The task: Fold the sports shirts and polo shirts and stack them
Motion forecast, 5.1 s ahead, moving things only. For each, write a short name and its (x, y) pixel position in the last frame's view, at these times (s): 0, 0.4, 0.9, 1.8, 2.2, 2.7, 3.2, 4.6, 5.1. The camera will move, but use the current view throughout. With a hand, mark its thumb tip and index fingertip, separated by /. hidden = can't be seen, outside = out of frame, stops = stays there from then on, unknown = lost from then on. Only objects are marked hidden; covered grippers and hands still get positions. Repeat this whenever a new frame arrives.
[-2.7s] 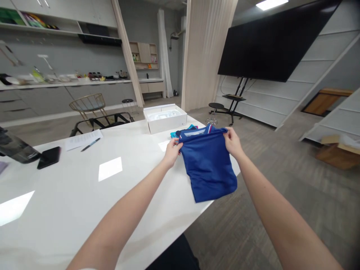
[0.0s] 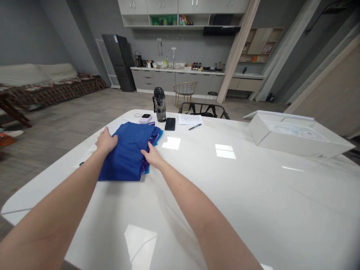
royal blue polo shirt with striped trim: (127, 152) (132, 154) (134, 153) (230, 197) (225, 209) (232, 224) (226, 211) (230, 200) (228, 196)
stack of folded navy, turquoise and purple shirts: (147, 148) (128, 150) stops
left hand: (118, 136)/(109, 129) (135, 133)/(133, 131) (136, 130)/(136, 131) outside (214, 171)/(206, 161) (244, 192)/(244, 181) (197, 153)/(194, 149) (192, 146)/(192, 142) (202, 157)/(195, 148)
right hand: (139, 151)/(144, 140) (204, 165)/(202, 166) (238, 182)/(234, 184) (266, 217)/(258, 206) outside/(242, 260) (244, 255)/(244, 263) (232, 198)/(230, 196) (239, 159)/(240, 161) (245, 153)/(242, 154)

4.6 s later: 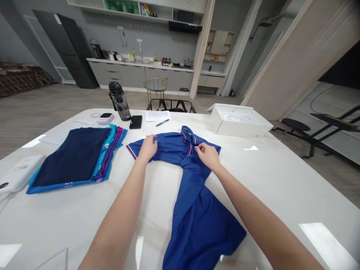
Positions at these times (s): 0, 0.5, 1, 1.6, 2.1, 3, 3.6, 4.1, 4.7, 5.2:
royal blue polo shirt with striped trim: (191, 184) (191, 181) (199, 172) (199, 172) (201, 168) (195, 167) (194, 168) (205, 174) (212, 189) (203, 191)
left hand: (156, 141)/(157, 137) (167, 150)/(161, 142) (162, 151)/(154, 144) (174, 139)/(174, 135) (174, 138)/(171, 132) (188, 164)/(187, 155) (189, 173)/(188, 162) (209, 226)/(209, 208) (258, 261)/(262, 228) (188, 237)/(187, 212)
right hand: (197, 147)/(199, 148) (202, 141)/(200, 142) (249, 150)/(255, 152) (201, 144)/(200, 143) (208, 130)/(206, 124) (201, 163)/(199, 155) (199, 184)/(193, 182) (221, 197)/(215, 189) (213, 231)/(200, 220) (232, 256)/(234, 263)

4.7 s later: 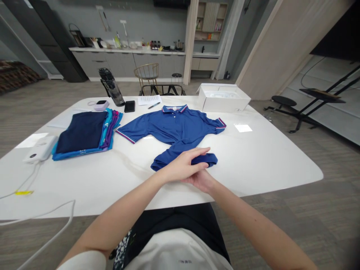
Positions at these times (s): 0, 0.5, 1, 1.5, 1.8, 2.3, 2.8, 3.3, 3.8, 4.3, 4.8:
royal blue polo shirt with striped trim: (184, 137) (183, 145) (180, 145) (179, 149) (178, 159) (180, 156) (182, 159) (181, 161) (185, 163) (184, 159) (182, 153)
left hand: (206, 165)/(212, 151) (174, 175)/(173, 161) (174, 185)/(172, 168) (138, 178)/(143, 174) (129, 196)/(130, 197) (167, 148)/(164, 139) (160, 157)/(151, 148) (161, 123)/(154, 120) unknown
right hand: (186, 163)/(180, 161) (199, 176)/(202, 182) (177, 186)/(177, 177) (231, 166)/(233, 170) (256, 191)/(257, 191) (199, 146)/(198, 140) (225, 150)/(226, 145) (200, 124)/(202, 120) (227, 125)/(231, 121) (228, 129)/(226, 123) (194, 115)/(196, 114)

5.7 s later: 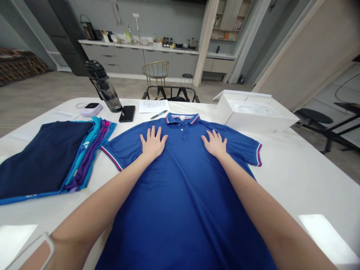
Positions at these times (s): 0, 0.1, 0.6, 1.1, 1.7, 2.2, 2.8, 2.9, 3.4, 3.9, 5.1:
royal blue polo shirt with striped trim: (184, 184) (184, 186) (183, 187) (186, 183) (185, 193) (190, 201) (188, 207) (189, 210) (190, 208) (190, 206) (191, 195)
left hand: (166, 136)/(160, 128) (160, 140)/(153, 132) (163, 137)/(156, 130) (167, 129)/(159, 123) (184, 170)/(179, 155) (188, 233)/(188, 201) unknown

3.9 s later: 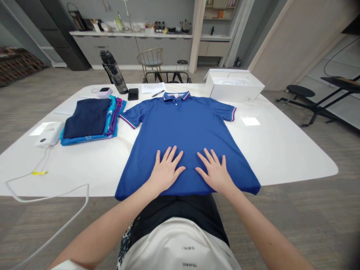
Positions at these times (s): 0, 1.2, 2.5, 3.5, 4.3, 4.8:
royal blue polo shirt with striped trim: (183, 141) (184, 139) (191, 131) (183, 123) (173, 127) (174, 131)
left hand: (183, 167)/(183, 152) (184, 112)/(181, 106) (199, 97)/(200, 96) (187, 87)/(188, 92) (174, 89)/(173, 91) (178, 112)/(177, 107)
right hand: (198, 167)/(198, 153) (191, 122)/(193, 116) (235, 105)/(238, 107) (187, 81)/(187, 86) (196, 86)/(197, 87) (186, 101)/(187, 97)

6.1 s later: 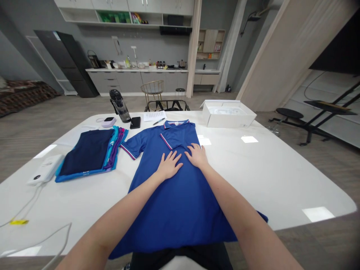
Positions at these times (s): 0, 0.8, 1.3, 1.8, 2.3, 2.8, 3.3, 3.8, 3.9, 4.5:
left hand: (182, 164)/(181, 154) (182, 164)/(182, 156) (192, 170)/(195, 166) (203, 170)/(205, 169) (197, 165)/(200, 165) (184, 189)/(187, 189) (201, 227)/(205, 206) (209, 226)/(213, 221) (209, 212)/(212, 208) (204, 169)/(204, 160)
right hand: (186, 151)/(187, 147) (203, 172)/(203, 169) (222, 189)/(220, 183) (252, 213)/(252, 213) (246, 226)/(244, 221) outside/(190, 262) (209, 242)/(209, 238) (225, 244)/(230, 249) (224, 244)/(232, 251) (238, 256)/(242, 269)

